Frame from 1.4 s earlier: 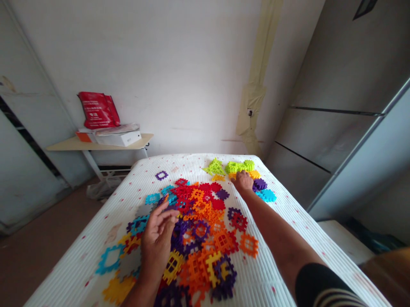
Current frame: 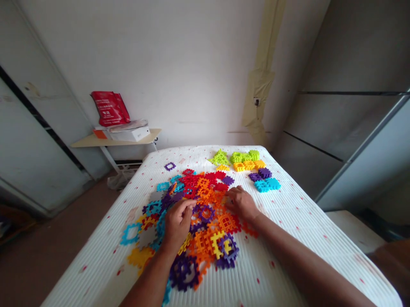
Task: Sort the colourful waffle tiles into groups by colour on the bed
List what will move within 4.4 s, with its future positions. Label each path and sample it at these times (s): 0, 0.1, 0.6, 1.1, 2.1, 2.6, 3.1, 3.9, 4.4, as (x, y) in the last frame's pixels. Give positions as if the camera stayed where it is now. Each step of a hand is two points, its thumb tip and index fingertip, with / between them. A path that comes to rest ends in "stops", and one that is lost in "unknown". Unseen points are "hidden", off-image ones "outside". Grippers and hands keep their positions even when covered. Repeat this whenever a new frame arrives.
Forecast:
yellow waffle tile with round hole: hidden hidden (226, 199) (227, 200) (205, 208) (204, 207) (219, 185) (239, 166) (238, 166)
left hand: (191, 206)/(196, 204) (191, 207)/(196, 204) (191, 207)/(196, 204) (191, 207)/(196, 203) (197, 208)/(195, 217) (196, 207)/(194, 218) (191, 205)/(194, 203) stops
right hand: (228, 203)/(227, 202) (226, 203)/(226, 198) (227, 202)/(226, 198) (229, 202)/(227, 198) (213, 216)/(212, 207) (206, 221)/(209, 204) (221, 192)/(223, 183) (237, 167)/(242, 167) (235, 167)/(240, 165)

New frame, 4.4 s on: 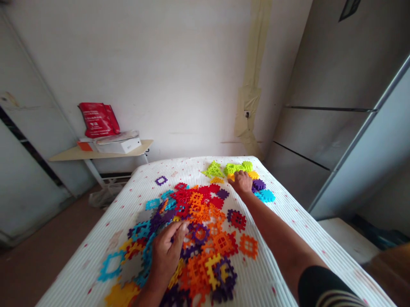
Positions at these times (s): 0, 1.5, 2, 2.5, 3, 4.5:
yellow four-pane waffle tile: (215, 270) (209, 215) (198, 222) (191, 218) (191, 219) (243, 175)
left hand: (184, 227)/(188, 224) (190, 230)/(192, 223) (190, 231)/(191, 232) (187, 225)/(183, 220) (188, 225)/(185, 229) (188, 224)/(187, 223)
right hand: (230, 179)/(235, 177) (219, 218)/(214, 206) (208, 227)/(206, 225) (198, 239)/(199, 217) (192, 233)/(195, 213) (242, 177)/(245, 176)

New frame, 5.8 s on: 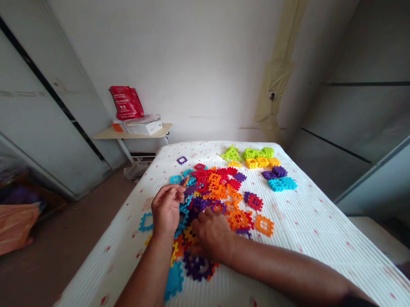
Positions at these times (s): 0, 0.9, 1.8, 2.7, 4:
yellow four-pane waffle tile: (191, 234) (212, 199) (205, 193) (263, 161) (263, 161)
left hand: (176, 189)/(177, 188) (204, 201)/(205, 194) (199, 195)/(194, 183) (198, 193)/(192, 185) (161, 170)/(161, 165)
right hand: (188, 250)/(197, 231) (213, 192)/(220, 199) (211, 203)/(208, 188) (262, 163)/(267, 161) (184, 250)/(179, 251)

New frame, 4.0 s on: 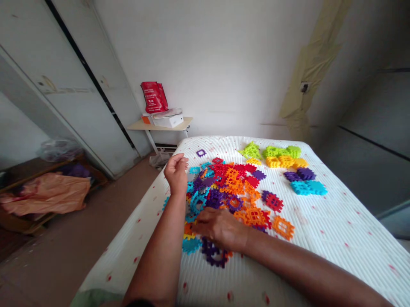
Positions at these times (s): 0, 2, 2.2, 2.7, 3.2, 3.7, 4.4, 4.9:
yellow open-centre waffle tile: (190, 229) (272, 159) (271, 160) (271, 159) (274, 161) stops
left hand: (183, 160)/(183, 156) (174, 177)/(174, 173) (176, 177)/(175, 173) (175, 177)/(174, 173) (175, 179)/(174, 174) (188, 194)/(191, 190) (215, 185)/(217, 185) (216, 184)/(218, 185)
right hand: (200, 235)/(196, 235) (280, 162)/(275, 161) (276, 160)/(273, 161) (278, 161)/(272, 159) (284, 183)/(280, 184) (261, 231)/(257, 223) (258, 236)/(255, 227) (257, 236)/(255, 226)

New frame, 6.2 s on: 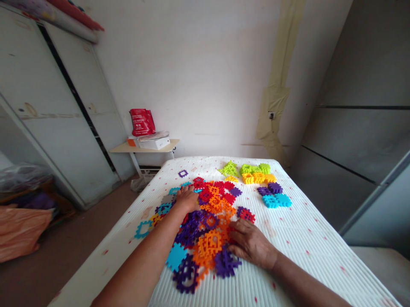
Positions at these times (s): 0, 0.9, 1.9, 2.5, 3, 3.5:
solid yellow waffle tile: hidden hidden (198, 200) (198, 201) (204, 210) (208, 214)
left hand: (198, 209)/(197, 200) (199, 211)/(197, 198) (192, 209)/(201, 196) (196, 213)/(198, 191) (200, 218)/(206, 202) (203, 212)/(203, 209)
right hand: (230, 251)/(231, 243) (230, 248)/(232, 244) (230, 244)/(232, 242) (231, 243)/(232, 238) (212, 223)/(209, 215) (208, 213)/(209, 208)

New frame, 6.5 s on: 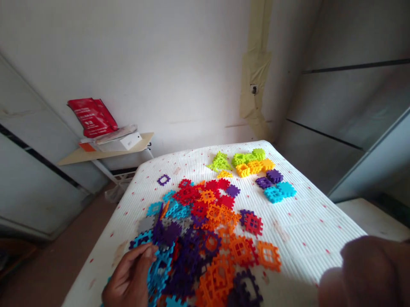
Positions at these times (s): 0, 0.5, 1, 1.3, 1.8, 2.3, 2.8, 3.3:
purple square frame tile: (163, 180) (163, 180) (163, 180) (168, 179) (167, 183) (166, 189) (164, 195) (167, 217)
left hand: (150, 251)/(146, 246) (151, 251)/(146, 246) (158, 201)/(157, 198) (176, 178)/(173, 174) (185, 183)/(183, 181) (177, 187)/(180, 185) (161, 192)/(164, 187) (163, 212)/(169, 208)

